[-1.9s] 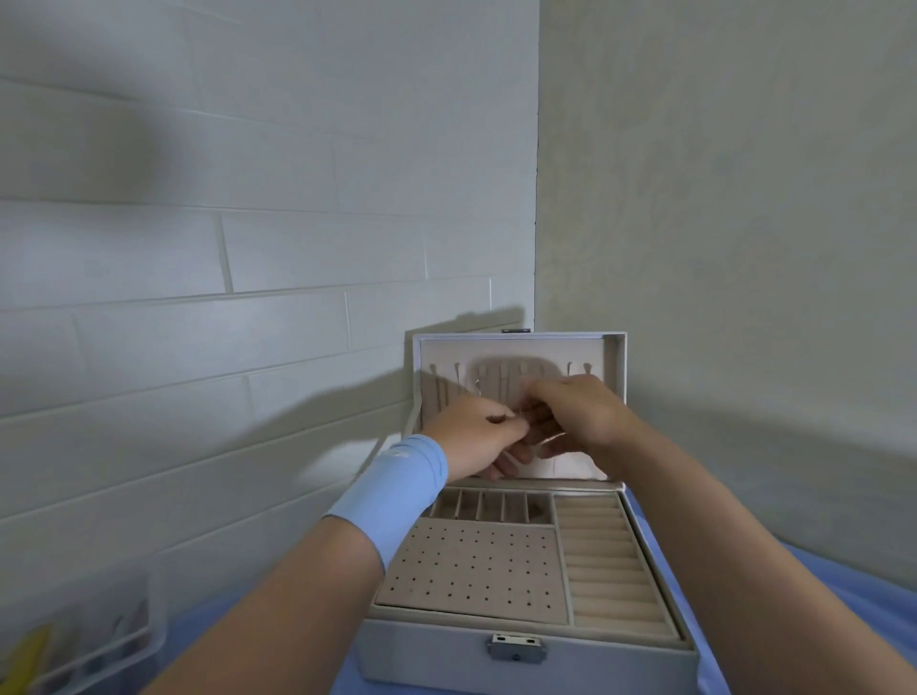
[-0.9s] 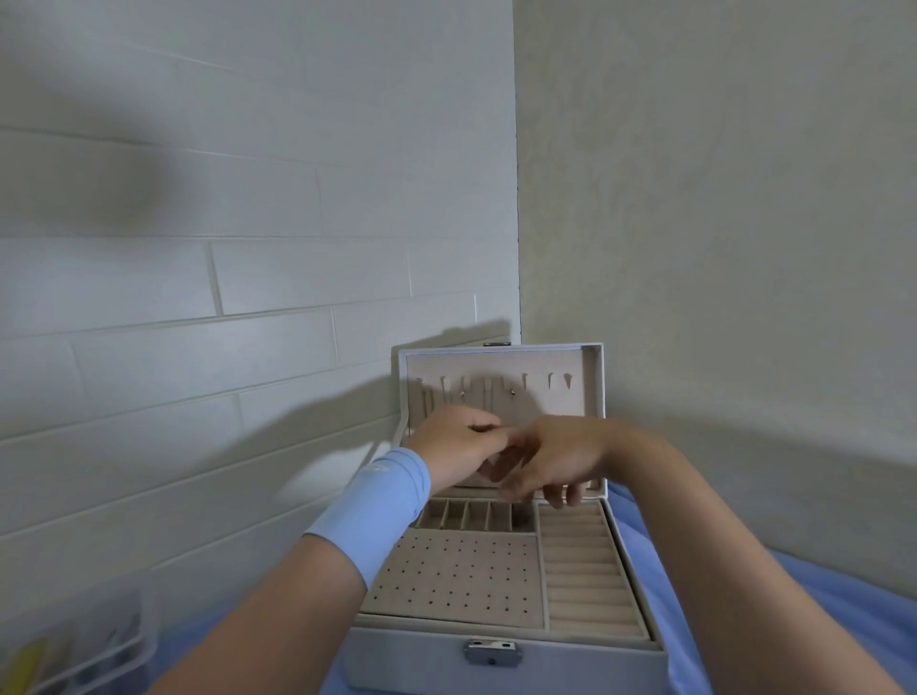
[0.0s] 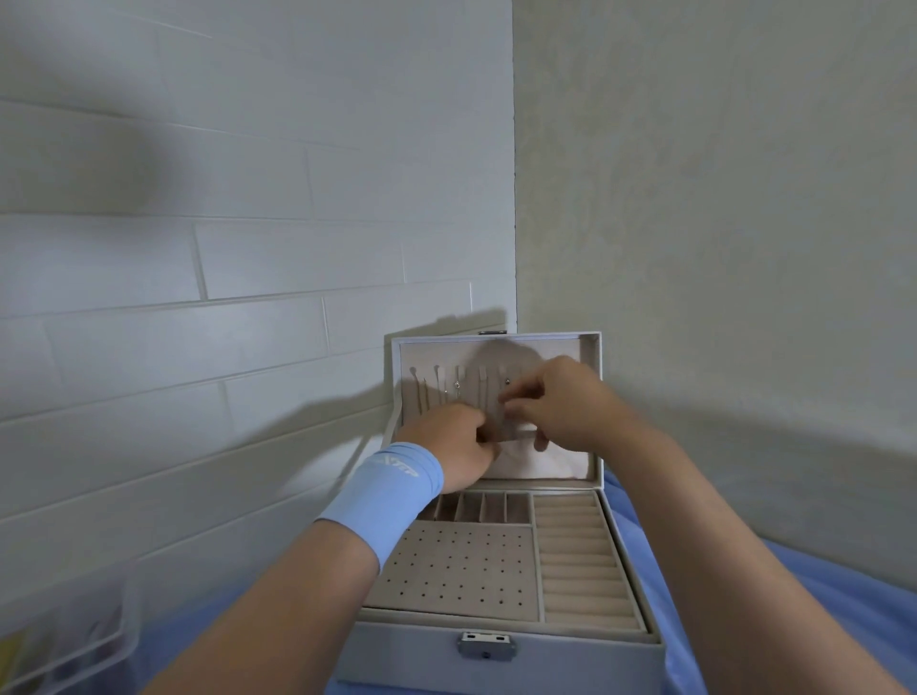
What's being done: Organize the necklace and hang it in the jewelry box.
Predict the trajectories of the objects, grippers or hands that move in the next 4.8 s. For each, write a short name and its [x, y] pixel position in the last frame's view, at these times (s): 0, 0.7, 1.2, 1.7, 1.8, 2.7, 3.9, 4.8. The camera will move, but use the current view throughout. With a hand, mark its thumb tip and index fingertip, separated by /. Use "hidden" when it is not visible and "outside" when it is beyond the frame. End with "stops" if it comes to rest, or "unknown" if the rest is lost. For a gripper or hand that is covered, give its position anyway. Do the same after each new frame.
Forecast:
silver necklace with small dark pendant: hidden hidden outside outside outside outside [559, 444] [572, 449]
left hand: [496, 440]/[496, 441] [473, 450]/[475, 436] outside outside outside [266, 678]/outside [472, 367]/[471, 386] [510, 387]/[497, 409]
right hand: [511, 407]/[499, 402] [490, 444]/[474, 435] outside outside outside [330, 661]/outside [515, 341]/[514, 362] [543, 389]/[552, 405]

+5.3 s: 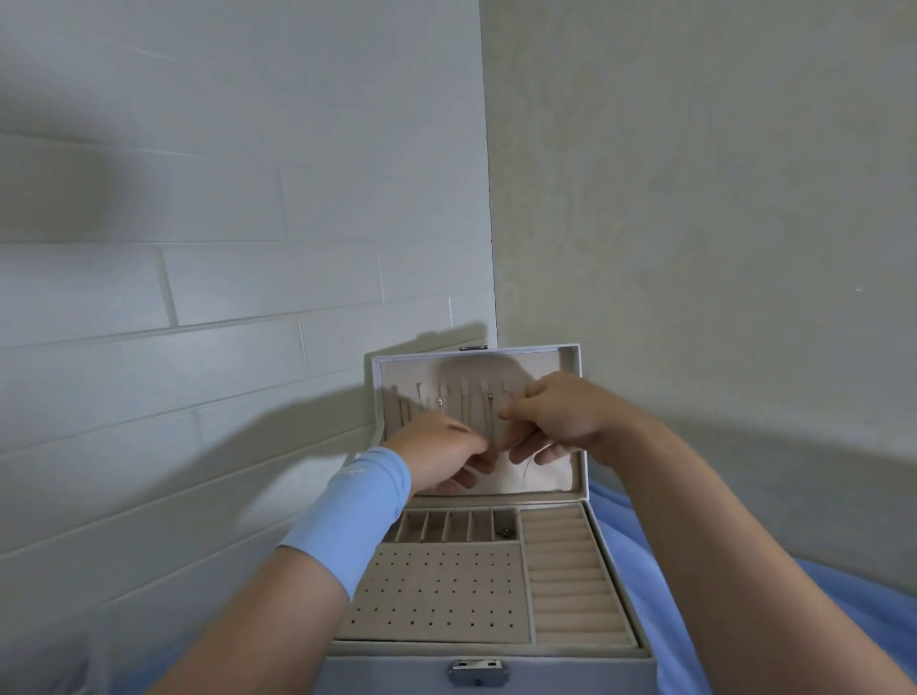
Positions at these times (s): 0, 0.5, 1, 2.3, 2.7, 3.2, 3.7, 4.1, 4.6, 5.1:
silver necklace with small dark pendant: [524, 451] [529, 430] [510, 439] [508, 408] stops
gold necklace with star pendant: outside outside outside outside outside outside outside outside [430, 609] [552, 461]
left hand: [483, 442]/[496, 458] [537, 466]/[546, 473] [513, 415]/[522, 420] [458, 468]/[462, 453] outside outside outside outside [402, 460]/[403, 481] [501, 404]/[482, 423]
right hand: [501, 410]/[502, 427] [518, 417]/[524, 429] [491, 485]/[492, 497] [479, 473]/[470, 478] outside outside outside [317, 671]/outside [428, 490]/[407, 524] [528, 397]/[524, 420]

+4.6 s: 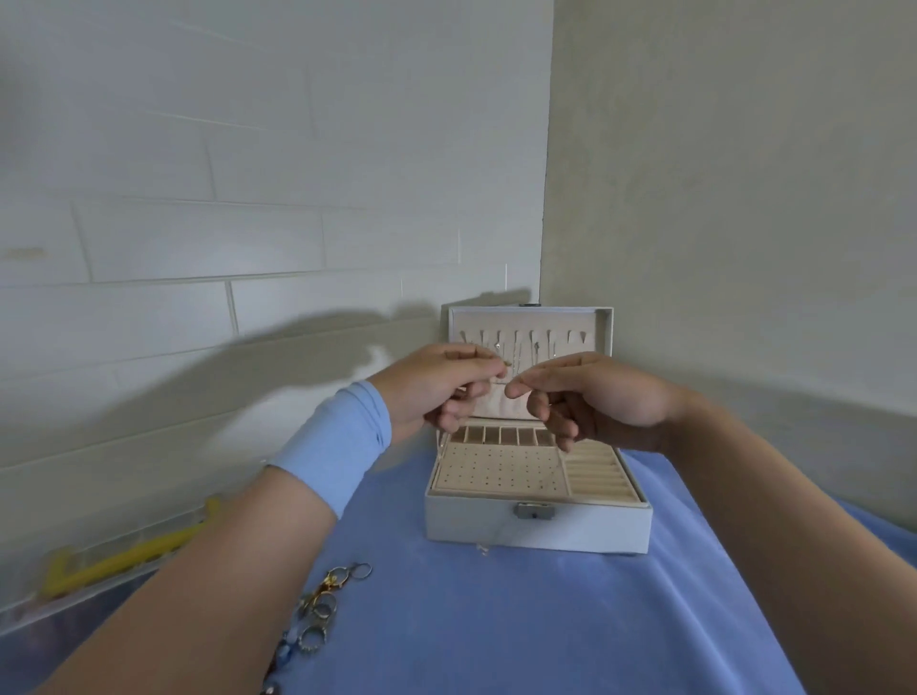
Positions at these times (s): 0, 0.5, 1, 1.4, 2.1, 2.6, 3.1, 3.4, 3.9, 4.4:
gold necklace with star pendant: [513, 459] [587, 390] [579, 396] [582, 400] [583, 397] [582, 397] [572, 383] [581, 398] [573, 391] [569, 395]
left hand: [502, 364]/[503, 377] [555, 344]/[540, 357] [552, 331]/[535, 341] [560, 345]/[546, 362] [552, 332]/[539, 342] [557, 346]/[542, 363] [559, 371]/[568, 385] [561, 380]/[568, 394] [591, 371]/[595, 379] [575, 370]/[577, 382]
right hand: [520, 382]/[506, 402] [574, 342]/[569, 358] [587, 322]/[582, 327] [591, 346]/[596, 357] [593, 320]/[593, 327] [589, 335]/[593, 342] [583, 348]/[586, 366] [564, 376]/[569, 397] [572, 359]/[573, 373] [555, 403]/[558, 409]

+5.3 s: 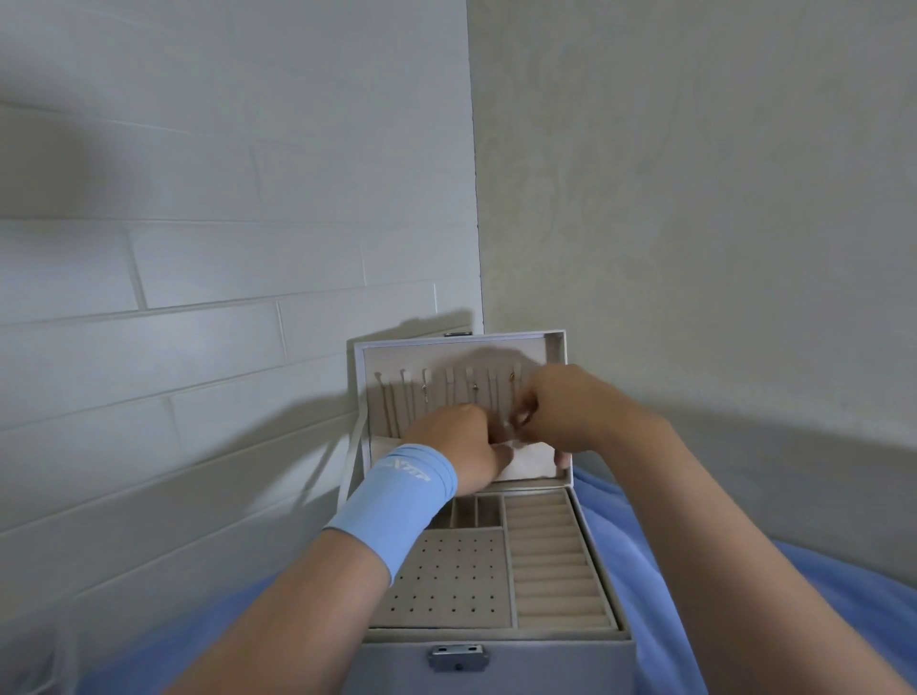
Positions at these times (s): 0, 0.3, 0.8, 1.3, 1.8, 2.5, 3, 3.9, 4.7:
silver necklace with figure pendant: hidden hidden hidden hidden hidden hidden outside [532, 435] [544, 435]
left hand: [510, 443]/[506, 434] [492, 442]/[493, 421] [309, 682]/outside outside outside outside outside [503, 364]/[509, 373] [515, 374]/[505, 399]
right hand: [530, 425]/[518, 435] [500, 429]/[490, 436] outside outside outside outside outside [538, 352]/[537, 378] [558, 369]/[559, 382]

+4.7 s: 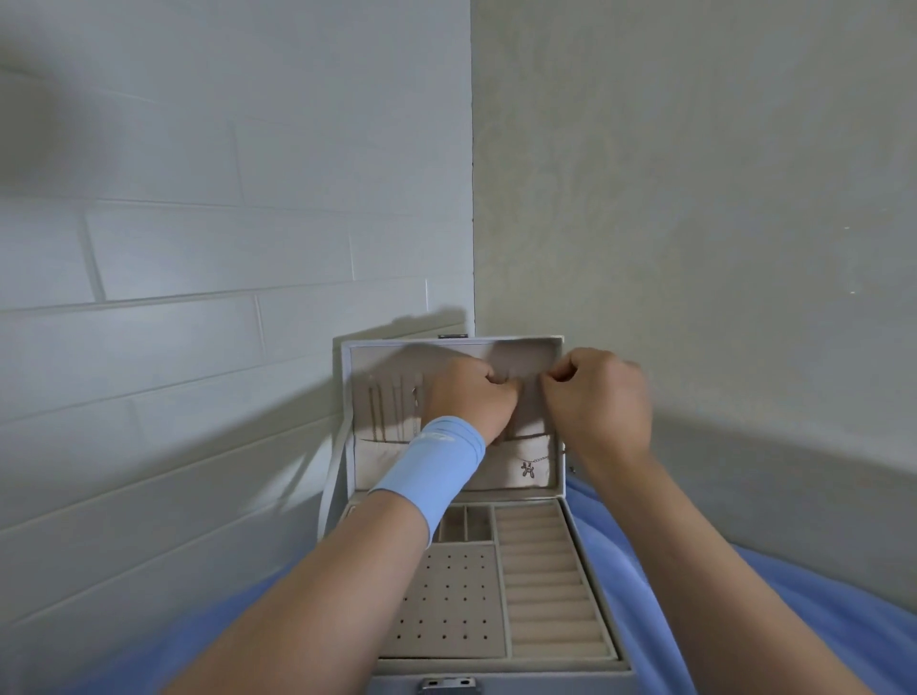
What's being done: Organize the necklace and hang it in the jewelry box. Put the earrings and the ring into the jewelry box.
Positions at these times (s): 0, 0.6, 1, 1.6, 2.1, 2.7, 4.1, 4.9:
silver necklace with figure pendant: [542, 447] [552, 473] [557, 480] [531, 410] [535, 401] stops
left hand: [511, 380]/[499, 406] [517, 440]/[523, 457] [515, 445]/[518, 441] [526, 460]/[515, 446] [520, 450]/[511, 455] [398, 473]/[422, 459] outside outside
right hand: [556, 376]/[555, 389] [514, 426]/[520, 458] [534, 450]/[544, 465] [531, 371]/[525, 379] [554, 408]/[534, 414] [420, 480]/[420, 492] outside outside

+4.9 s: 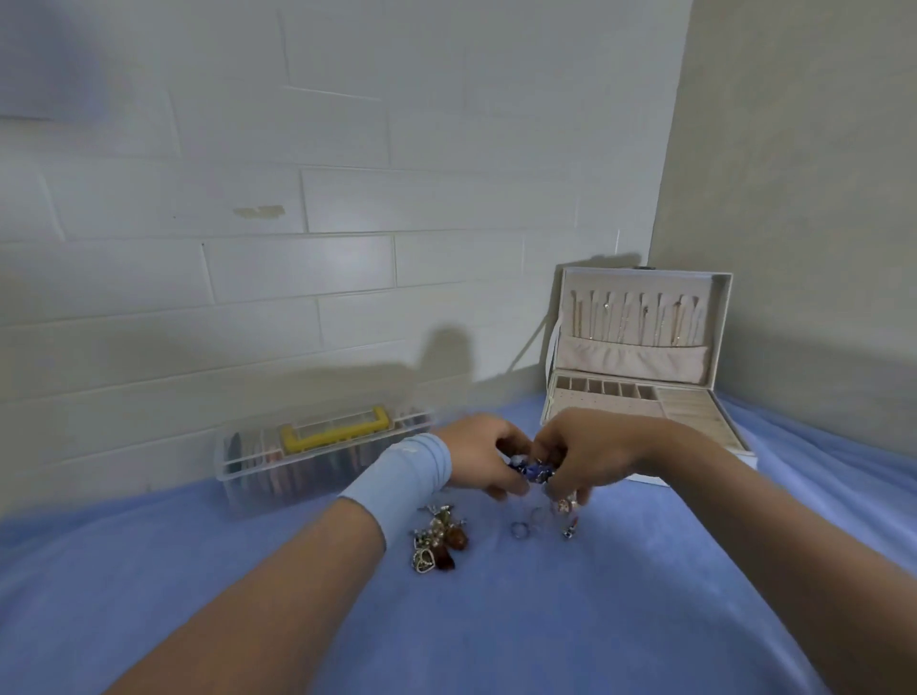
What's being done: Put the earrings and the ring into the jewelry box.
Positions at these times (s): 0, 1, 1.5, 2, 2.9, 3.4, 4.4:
bunch of rings and blue earrings: [536, 471] [521, 533] stops
bunch of gold and amber earrings: [437, 539] [437, 539] [437, 539] [437, 539] [433, 528] [547, 469] [516, 545]
amber drop earring: [444, 559] [444, 559] [444, 559] [444, 559] [459, 556] [411, 551] [411, 551]
silver loop earring: [374, 560] [374, 560] [374, 560] [374, 560] [372, 547] [480, 482] hidden
left hand: [524, 488]/[534, 455] [342, 507]/[371, 493] [372, 517]/[389, 484] [367, 488]/[376, 493] [378, 545]/[391, 541] [499, 476]/[506, 471] [361, 522]/[366, 526]
right hand: [554, 491]/[547, 485] [425, 501]/[423, 506] [400, 511]/[396, 509] [427, 483]/[408, 488] [421, 547]/[400, 518] [555, 477]/[535, 482] [483, 498]/[465, 510]

